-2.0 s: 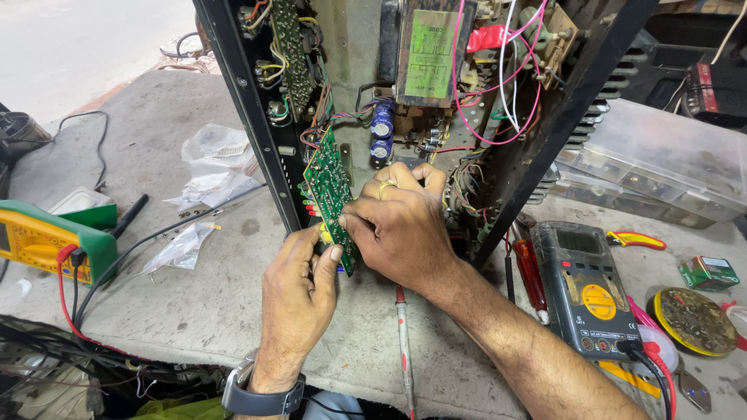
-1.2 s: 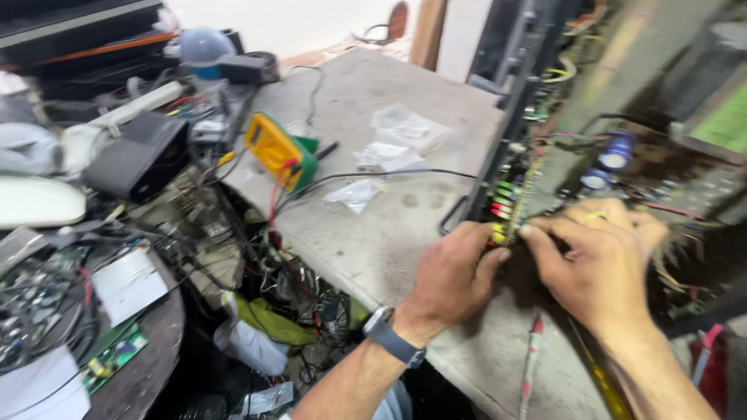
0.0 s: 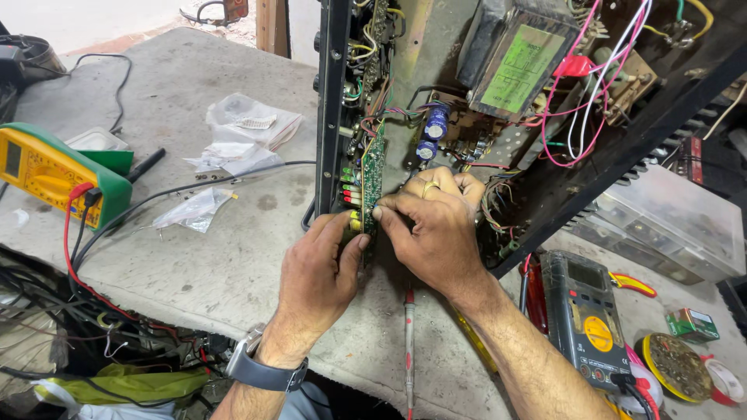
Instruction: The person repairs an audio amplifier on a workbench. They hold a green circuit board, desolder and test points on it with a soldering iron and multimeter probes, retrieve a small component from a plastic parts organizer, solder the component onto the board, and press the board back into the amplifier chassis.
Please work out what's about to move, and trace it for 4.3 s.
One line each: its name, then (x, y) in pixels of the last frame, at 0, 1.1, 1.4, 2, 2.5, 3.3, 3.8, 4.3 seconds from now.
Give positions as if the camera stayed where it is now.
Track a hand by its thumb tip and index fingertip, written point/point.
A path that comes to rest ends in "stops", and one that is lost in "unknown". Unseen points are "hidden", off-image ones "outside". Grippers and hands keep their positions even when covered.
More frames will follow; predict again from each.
green circuit board with LEDs: (370, 184) (375, 190) (386, 193) (372, 192) (392, 195) (404, 174) (380, 197) (380, 197)
small metal blade: hidden (444, 349) (443, 349) (440, 348) (442, 347) (444, 340) (415, 297) (396, 322)
left hand: (362, 238)/(355, 215) (356, 244)/(348, 216) (349, 234)/(352, 215) (344, 240)/(342, 214) (352, 221)/(353, 206) (378, 221)/(362, 198) (234, 225)/(238, 210) (68, 392)/(47, 388)
right hand: (378, 210)/(381, 208) (449, 364)/(455, 352) (451, 364)/(447, 343) (453, 352)/(467, 348) (456, 352)/(468, 349) (460, 340)/(471, 339) (429, 295)/(441, 284) (371, 314)/(380, 298)

